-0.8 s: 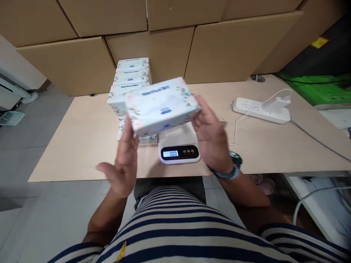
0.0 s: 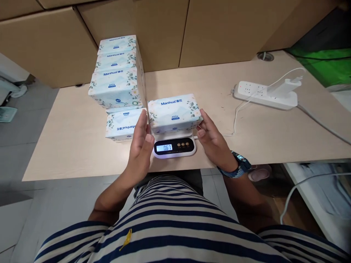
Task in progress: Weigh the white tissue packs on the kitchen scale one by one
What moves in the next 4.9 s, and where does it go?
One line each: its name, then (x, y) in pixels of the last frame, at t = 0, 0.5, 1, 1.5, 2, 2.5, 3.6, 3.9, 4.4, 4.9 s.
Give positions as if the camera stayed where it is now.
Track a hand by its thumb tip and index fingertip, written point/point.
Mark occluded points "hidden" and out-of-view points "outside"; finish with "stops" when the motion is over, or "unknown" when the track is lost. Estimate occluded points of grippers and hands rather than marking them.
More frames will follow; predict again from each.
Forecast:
white floral tissue pack: (174, 115) (174, 114) (174, 114) (174, 114) (174, 114) (174, 114) (212, 107) (210, 106) (203, 104) (193, 71)
left hand: (146, 135)/(145, 110) (146, 134)/(143, 111) (147, 135)/(145, 113) (148, 137)/(146, 115) (149, 135)/(148, 115) (145, 134)/(146, 113) (194, 117)/(197, 111) (183, 130)/(189, 115) (81, 100)/(64, 75) (75, 106)/(62, 96)
right hand: (196, 132)/(198, 108) (198, 134)/(200, 109) (196, 133)/(199, 108) (196, 132)/(199, 108) (196, 131)/(199, 108) (194, 130)/(198, 106) (211, 124)/(220, 101) (207, 123)/(206, 105) (201, 116)/(198, 105) (189, 81)/(188, 69)

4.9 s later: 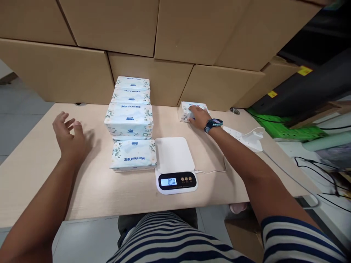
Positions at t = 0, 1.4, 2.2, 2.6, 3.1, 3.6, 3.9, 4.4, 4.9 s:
white floral tissue pack: (134, 155) (134, 155) (133, 157) (184, 154) (185, 150) (184, 149) (186, 150) (192, 153) (186, 150)
left hand: (78, 125)/(66, 113) (90, 136)/(77, 118) (102, 174)/(117, 147) (152, 190)/(158, 150) (160, 160)/(163, 139) unknown
right hand: (189, 119)/(188, 110) (185, 113)/(187, 103) (144, 187)/(148, 149) (193, 183)/(212, 139) (208, 168)/(201, 138) (199, 167)/(205, 137) (202, 170)/(206, 139) (205, 171)/(207, 139) (192, 166)/(208, 140)

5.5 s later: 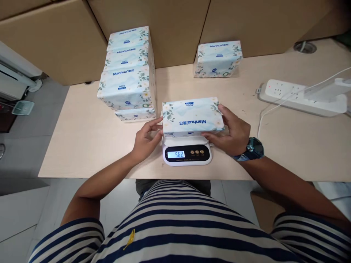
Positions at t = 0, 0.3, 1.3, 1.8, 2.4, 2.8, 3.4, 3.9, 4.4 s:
left hand: (162, 133)/(161, 119) (161, 132)/(158, 117) (156, 128)/(154, 114) (156, 128)/(158, 117) (146, 126)/(159, 118) (158, 135)/(160, 126) (173, 151)/(153, 138) (180, 148)/(157, 143) (179, 146)/(158, 143)
right hand: (198, 135)/(216, 106) (198, 134)/(212, 105) (235, 125)/(214, 109) (222, 138)/(214, 121) (199, 132)/(214, 129) (198, 135)/(211, 125) (196, 137)/(210, 124) (192, 140)/(203, 128) (191, 143)/(201, 123)

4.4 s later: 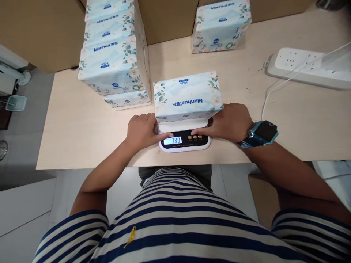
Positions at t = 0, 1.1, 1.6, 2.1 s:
white floral tissue pack: (187, 97) (182, 103) (204, 123) (217, 131)
left hand: (175, 132)/(152, 130) (161, 140)/(151, 132) (171, 155)/(158, 119) (182, 150)/(179, 121)
right hand: (187, 129)/(198, 107) (182, 134)/(201, 108) (202, 161)/(234, 92) unknown

